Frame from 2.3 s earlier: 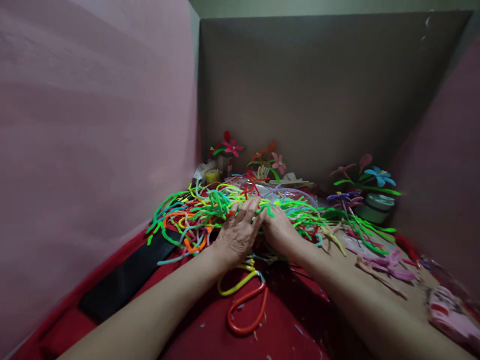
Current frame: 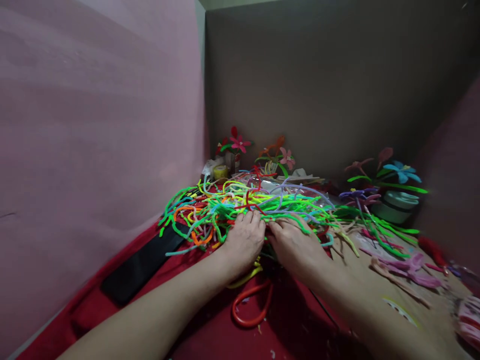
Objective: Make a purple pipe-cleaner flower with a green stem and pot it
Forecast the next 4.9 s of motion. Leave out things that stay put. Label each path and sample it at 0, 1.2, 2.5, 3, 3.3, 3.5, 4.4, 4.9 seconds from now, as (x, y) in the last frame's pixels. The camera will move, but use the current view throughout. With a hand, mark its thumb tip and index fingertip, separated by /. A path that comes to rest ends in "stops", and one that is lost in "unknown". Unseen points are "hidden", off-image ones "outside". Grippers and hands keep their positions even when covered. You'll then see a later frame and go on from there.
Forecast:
bunch of green pipe cleaners: (274, 207) (258, 191) (254, 186) (258, 181) (258, 184) (258, 185) (250, 191) (250, 185)
left hand: (260, 231)/(261, 223) (252, 220)/(255, 209) (236, 202)/(234, 206) (244, 206)/(246, 203) (241, 215)/(241, 216) (240, 213)/(242, 216) (242, 205)/(243, 209) (225, 207)/(231, 205)
right hand: (273, 235)/(265, 231) (268, 183)/(264, 185) (259, 192)/(257, 178) (264, 188)/(260, 185) (266, 189)/(264, 188) (263, 193)/(262, 191) (252, 206)/(251, 181) (272, 197)/(259, 181)

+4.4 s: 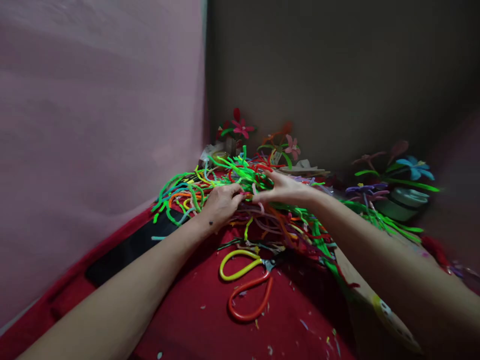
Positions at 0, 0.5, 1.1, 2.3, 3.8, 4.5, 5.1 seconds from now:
bunch of green pipe cleaners: (253, 178) (253, 173) (254, 173) (255, 177) (273, 188) stops
pair of pale lilac pipe cleaners: hidden hidden hidden hidden (223, 183) (264, 206) (326, 194)
left hand: (243, 194)/(244, 198) (224, 195)/(230, 193) (229, 190)/(230, 192) (225, 183)/(227, 182) (225, 173)/(224, 181) (250, 223)/(260, 207) (258, 207)/(260, 205)
right hand: (254, 195)/(254, 169) (275, 187)/(261, 170) (274, 190)/(262, 174) (279, 183)/(273, 184) (251, 203)/(246, 202) (277, 204)/(269, 210) (339, 176)/(329, 180)

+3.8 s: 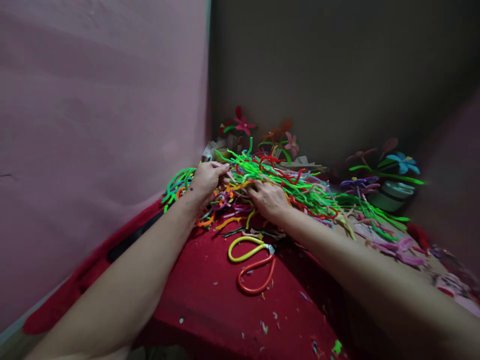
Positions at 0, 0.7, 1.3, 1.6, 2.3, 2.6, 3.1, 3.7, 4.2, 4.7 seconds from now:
pair of pale lilac pipe cleaners: (229, 176) (269, 195) (334, 182) (300, 192) (274, 198) (268, 197) (265, 205) (252, 211) (244, 209) (252, 209)
left hand: (231, 167)/(230, 175) (254, 213)/(262, 199) (262, 197)/(263, 196) (291, 209)/(298, 200) (270, 180)/(269, 191) (253, 174)/(256, 182) (238, 170)/(243, 172) (231, 164)/(234, 169) (197, 149)/(204, 155) (175, 138)/(182, 143)
right hand: (254, 195)/(249, 194) (280, 193)/(273, 199) (334, 167)/(325, 170) (303, 193)/(289, 199) (287, 234)/(289, 248) (292, 237)/(290, 252) (290, 244)/(293, 261) (289, 259)/(286, 272) (290, 257)/(286, 270) (291, 252)/(286, 266)

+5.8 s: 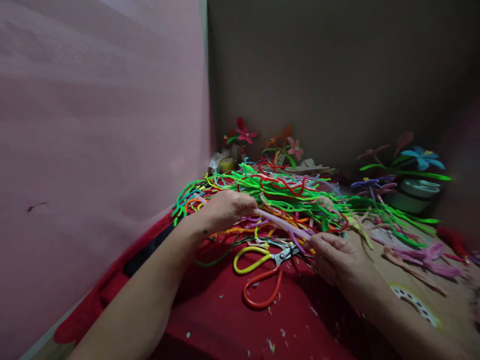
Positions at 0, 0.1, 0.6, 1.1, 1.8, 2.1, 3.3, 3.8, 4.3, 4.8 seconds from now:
pair of pale lilac pipe cleaners: (270, 218) (269, 224) (270, 216) (198, 147) (197, 197) (197, 201) stops
left hand: (256, 213)/(254, 221) (253, 222)/(248, 233) (254, 222)/(244, 228) (197, 170)/(194, 175) (211, 178)/(207, 177) (303, 209)/(300, 209) (330, 197)/(321, 199) (333, 205)/(323, 213) (332, 212)/(323, 214) (341, 216)/(327, 219)
right hand: (310, 236)/(308, 251) (313, 231)/(314, 248) (340, 215)/(341, 231) (294, 303)/(302, 322) (291, 300)/(300, 317) (288, 305)/(293, 313) (285, 300)/(293, 306) stops

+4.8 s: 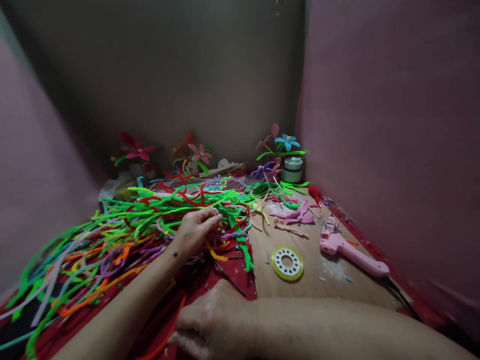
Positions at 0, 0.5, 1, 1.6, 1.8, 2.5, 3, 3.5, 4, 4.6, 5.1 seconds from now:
pair of pale lilac pipe cleaners: hidden hidden hidden hidden hidden hidden hidden hidden (185, 243) (183, 252) (116, 229)
left hand: (226, 217)/(220, 223) (214, 212)/(212, 202) (141, 209)/(143, 203) (163, 227)/(169, 215) (163, 225)/(171, 214) (172, 237)/(172, 243) (183, 249)/(183, 237) (179, 251)/(183, 255) (186, 246)/(186, 251) (186, 260)/(181, 272) (92, 237)/(106, 244)
right hand: (173, 345)/(190, 339) (171, 345)/(190, 339) (176, 344)/(191, 351) (176, 347)/(191, 357) (175, 347)/(190, 357) (176, 348)/(191, 358) (174, 348)/(189, 357) (173, 346)/(189, 357) (178, 319)/(187, 334) (192, 252)/(187, 262) (187, 243)/(191, 252)

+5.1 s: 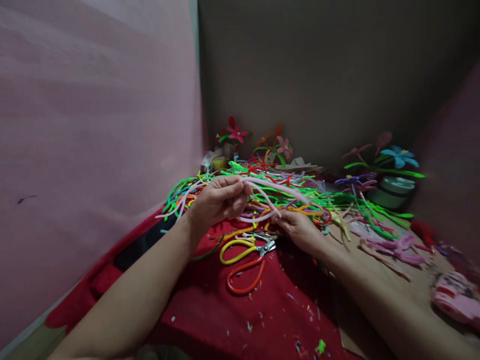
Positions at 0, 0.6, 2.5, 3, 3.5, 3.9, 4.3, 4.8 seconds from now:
pair of pale lilac pipe cleaners: (259, 185) (279, 171) (282, 220) (249, 213) (184, 177) (184, 184) (184, 191) (184, 200)
left hand: (245, 185)/(250, 193) (240, 174)/(245, 176) unknown
right hand: (273, 218)/(271, 227) (306, 189)/(294, 188) (280, 229)/(273, 240) (256, 251)/(254, 270) (261, 261)/(259, 281) (266, 256)/(264, 269) (283, 241)/(276, 251) (305, 191)/(300, 196)

